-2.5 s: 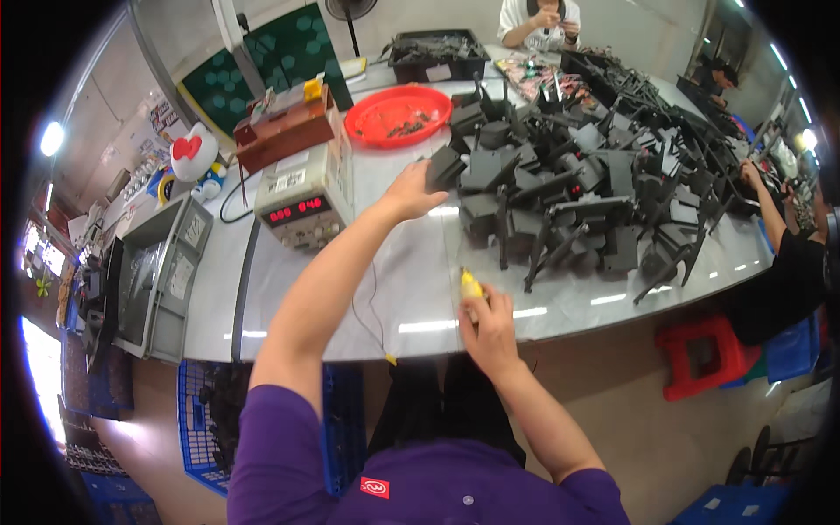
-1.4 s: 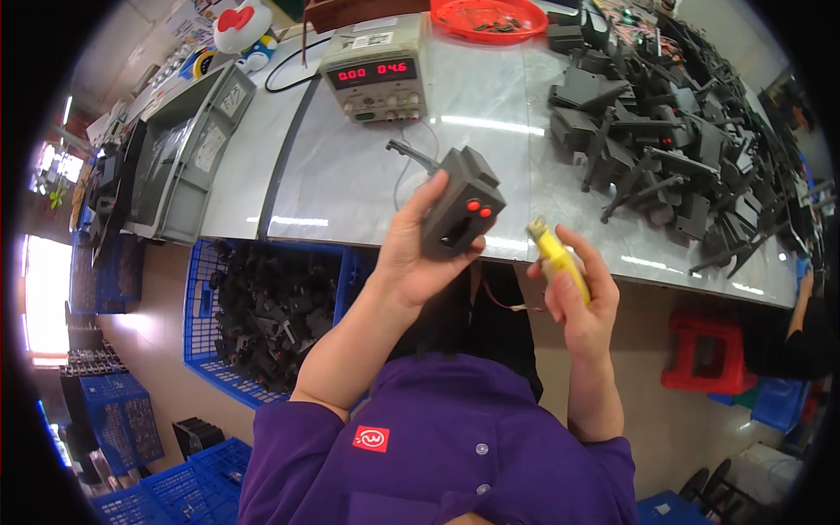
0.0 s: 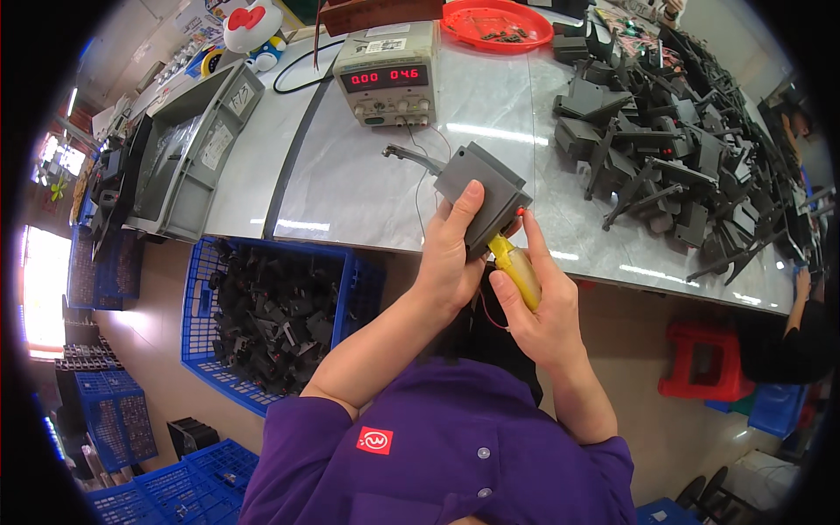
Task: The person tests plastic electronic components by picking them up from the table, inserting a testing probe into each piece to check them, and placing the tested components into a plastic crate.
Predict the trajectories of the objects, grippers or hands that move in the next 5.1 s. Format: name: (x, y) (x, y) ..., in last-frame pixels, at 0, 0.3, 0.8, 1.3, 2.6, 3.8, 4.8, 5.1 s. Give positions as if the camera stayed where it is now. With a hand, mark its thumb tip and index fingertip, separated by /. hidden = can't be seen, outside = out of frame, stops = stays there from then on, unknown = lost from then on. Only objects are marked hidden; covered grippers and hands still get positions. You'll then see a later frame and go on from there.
yellow testing probe: (514, 269) (517, 269) (538, 273) (476, 276) (433, 280) (467, 260) (442, 283) (451, 279)
dark gray winged plastic component: (480, 196) (483, 194) (493, 196) (451, 195) (418, 209) (426, 189) (411, 217) (418, 218)
left hand: (471, 182)/(488, 183) (483, 187)/(484, 179) (515, 248)/(476, 174) (408, 189)/(453, 184) (399, 208)/(437, 199) (427, 225)/(395, 180) (374, 213)/(410, 208) (393, 216)/(409, 210)
right hand: (501, 273)/(533, 214) (504, 276)/(532, 216) (543, 263)/(524, 222) (459, 290)/(484, 229) (428, 299)/(431, 255) (460, 267)/(465, 238) (430, 296)/(461, 226) (441, 285)/(447, 227)

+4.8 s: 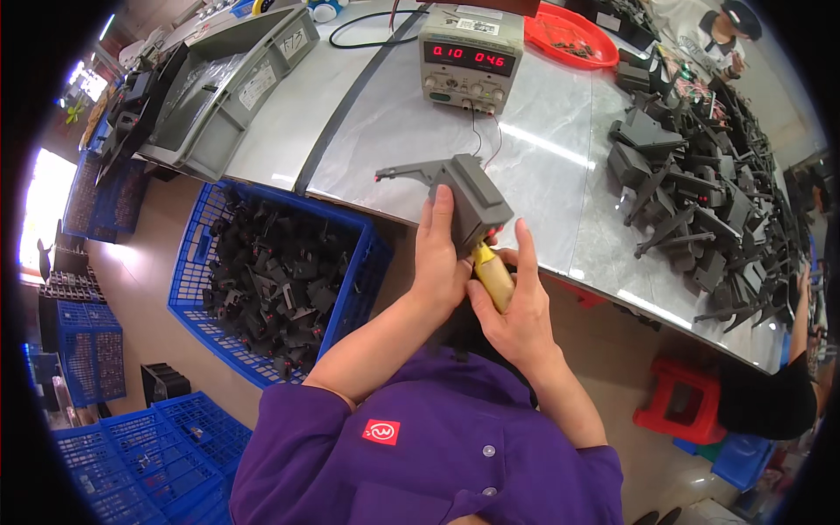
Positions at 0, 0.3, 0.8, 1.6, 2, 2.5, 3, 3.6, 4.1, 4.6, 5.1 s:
yellow testing probe: (493, 276) (504, 273) (490, 282) (583, 244) (605, 250) (634, 302) (617, 280) (571, 297) (599, 261) (596, 256) (563, 285)
dark gray winged plastic component: (627, 164) (627, 164) (627, 164) (627, 164) (627, 164) (611, 167) (559, 203) (536, 242) (553, 222) (551, 214) (543, 212)
left hand: (436, 190)/(472, 193) (457, 197)/(470, 195) (458, 217)/(426, 181) (200, 272)/(207, 270) (526, 187)/(542, 149) (605, 143)/(607, 145) (507, 159)/(570, 172) (478, 196)/(561, 206) (546, 213)/(554, 205) (537, 203)/(547, 201) (531, 185)/(548, 198)
right hand: (477, 287)/(527, 223) (491, 277)/(513, 221) (471, 286)/(485, 257) (569, 250)/(588, 218) (592, 251)/(618, 233) (623, 304)/(640, 286) (593, 283)/(629, 253) (519, 302)/(590, 274) (583, 261)/(601, 240) (595, 262)/(597, 235) (554, 288)/(559, 264)

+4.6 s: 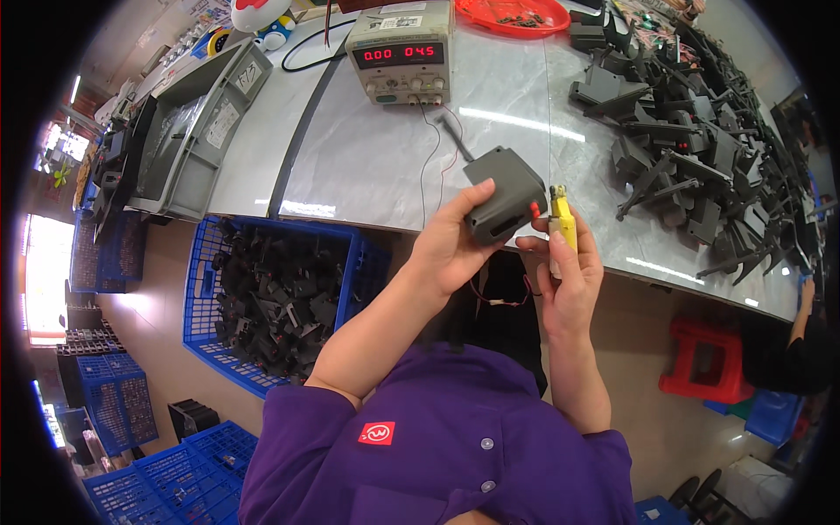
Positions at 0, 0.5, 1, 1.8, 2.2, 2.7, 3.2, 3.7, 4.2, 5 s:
yellow testing probe: (563, 227) (526, 264) (529, 259) (512, 256) (529, 249) (547, 268) (501, 251) (443, 254) (467, 255) (511, 219)
dark gray winged plastic component: (503, 193) (494, 192) (496, 186) (480, 182) (495, 181) (519, 194) (456, 179) (429, 185) (421, 171) (276, 326)
left hand: (486, 184)/(502, 180) (476, 167)/(502, 177) (497, 171)/(508, 179) (471, 169)/(487, 171) (482, 180)/(487, 164) (453, 182)/(453, 162) (423, 171)/(461, 162) (391, 177)/(437, 167) (405, 179)/(432, 161) (265, 329)/(271, 323)
right hand: (561, 234)/(563, 205) (515, 269)/(519, 243) (514, 256)/(520, 234) (501, 255)/(526, 205) (529, 252)/(533, 208) (563, 247)/(528, 243) (485, 263)/(515, 197) (430, 279)/(447, 224) (447, 272)/(472, 225) (522, 228)/(522, 195)

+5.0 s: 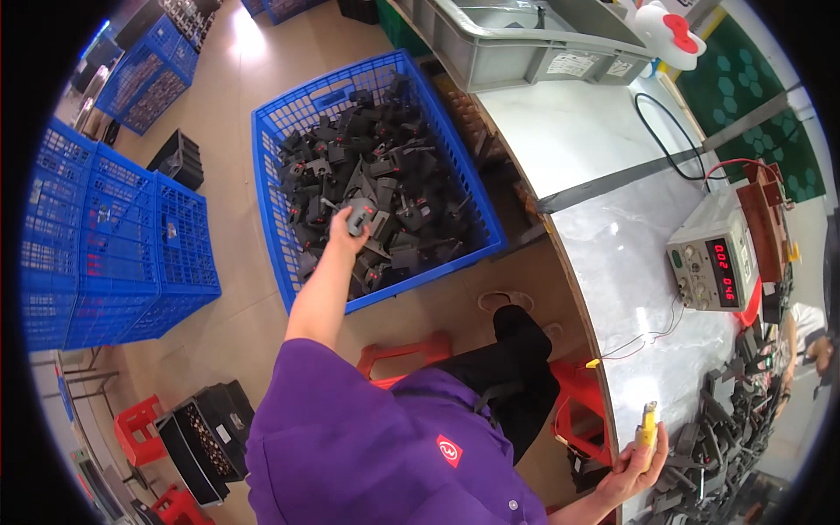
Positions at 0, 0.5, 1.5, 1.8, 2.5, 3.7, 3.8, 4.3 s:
yellow testing probe: (647, 430) (635, 443) (611, 495) (623, 494) (648, 477) (642, 475) (642, 477) (628, 471)
dark gray winged plastic component: hidden hidden (723, 397) (738, 396) (702, 460) (707, 462) stops
left hand: (347, 206)/(357, 207) (385, 155)/(390, 151) (707, 387)/(717, 356) (729, 364)/(721, 361) (694, 408)/(684, 415) (691, 417)/(687, 419) (691, 418)/(686, 420) (671, 465)/(694, 417)
right hand: (648, 445)/(663, 427) (635, 456)/(648, 438) (610, 500)/(621, 489) (621, 499)/(632, 487) (644, 478)/(660, 463) (640, 469)/(675, 454) (640, 470)/(675, 456) (639, 475)/(645, 443)

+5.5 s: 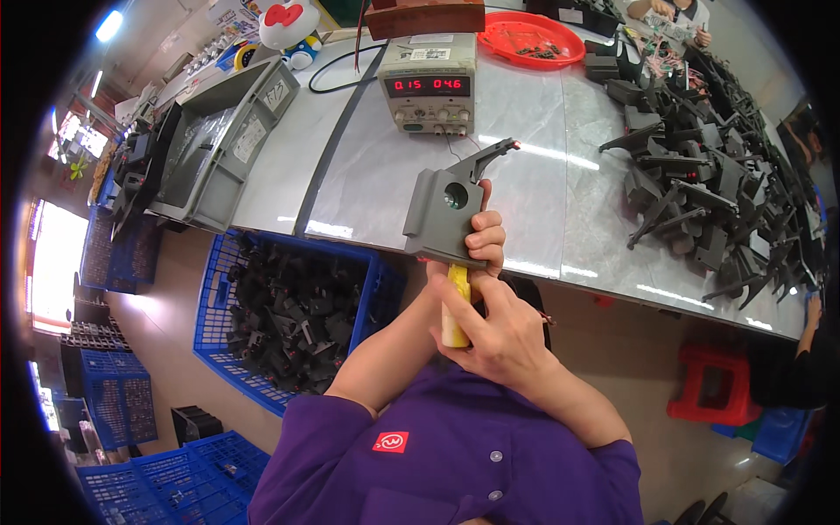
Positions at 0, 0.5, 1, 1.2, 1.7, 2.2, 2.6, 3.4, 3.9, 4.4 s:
yellow testing probe: (455, 304) (524, 249) (433, 301) (465, 277) (483, 288) (534, 297) (586, 316) (589, 300) (571, 288) (563, 280)
dark gray winged plastic component: (444, 215) (475, 183) (271, 282) (292, 332) hidden hidden hidden hidden hidden hidden
dark gray winged plastic component: (640, 127) (640, 127) (640, 127) (640, 127) (640, 127) (640, 127) (633, 145) (546, 177) (543, 215) (532, 213)
left hand: (455, 209)/(486, 181) (473, 209)/(448, 176) (267, 311)/(253, 289) (284, 345)/(288, 341) (241, 319)/(242, 317) (501, 249)/(515, 244) (615, 150)/(613, 131) (552, 175)/(515, 158) (527, 179)/(552, 190) (526, 189)/(541, 198)
right hand: (446, 329)/(442, 283) (528, 261)/(536, 230) (441, 302)/(440, 277) (480, 276)/(472, 261) (495, 291)/(490, 274) (535, 313)/(536, 282) (585, 328)/(590, 299) (592, 313)/(593, 287) (565, 297)/(576, 266) (551, 281)/(557, 257)

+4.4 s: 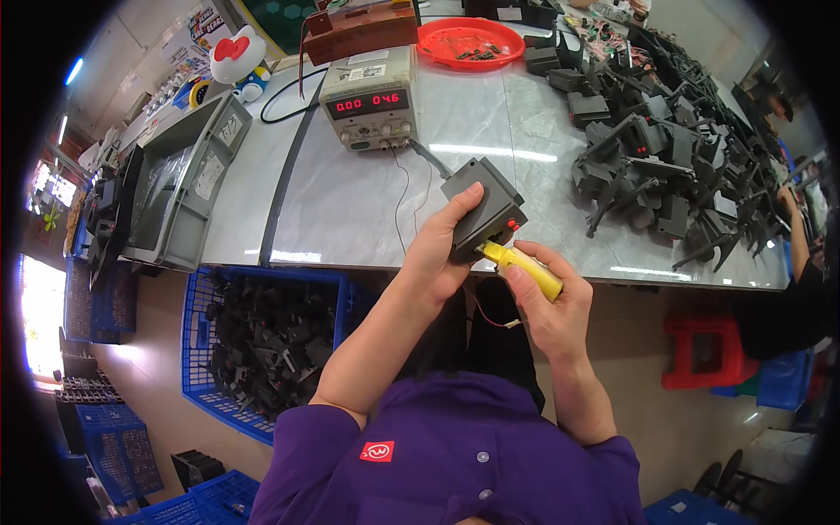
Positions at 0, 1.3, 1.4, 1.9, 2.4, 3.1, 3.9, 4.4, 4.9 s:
yellow testing probe: (522, 268) (529, 277) (534, 279) (475, 289) (410, 312) (400, 338) (460, 304) (531, 300) (612, 299)
dark gray winged plastic component: (483, 207) (459, 206) (474, 211) (425, 206) (364, 225) (215, 342) hidden hidden hidden
dark gray winged plastic component: (592, 177) (592, 177) (592, 177) (592, 177) (592, 177) (592, 177) (592, 177) (592, 177) (558, 178)
left hand: (474, 186)/(491, 193) (492, 219)/(479, 178) (506, 239)/(482, 181) (405, 193)/(448, 180) (396, 220)/(436, 188) (316, 331)/(265, 270) (224, 307)/(228, 303) (525, 234)/(526, 221) (558, 166)/(543, 163)
right hand: (510, 270)/(513, 247) (532, 271)/(516, 237) (547, 262)/(514, 255) (458, 315)/(486, 242) (408, 335)/(393, 290) (407, 348)/(408, 315) (473, 305)/(465, 286) (544, 310)/(536, 285) (627, 309)/(619, 290)

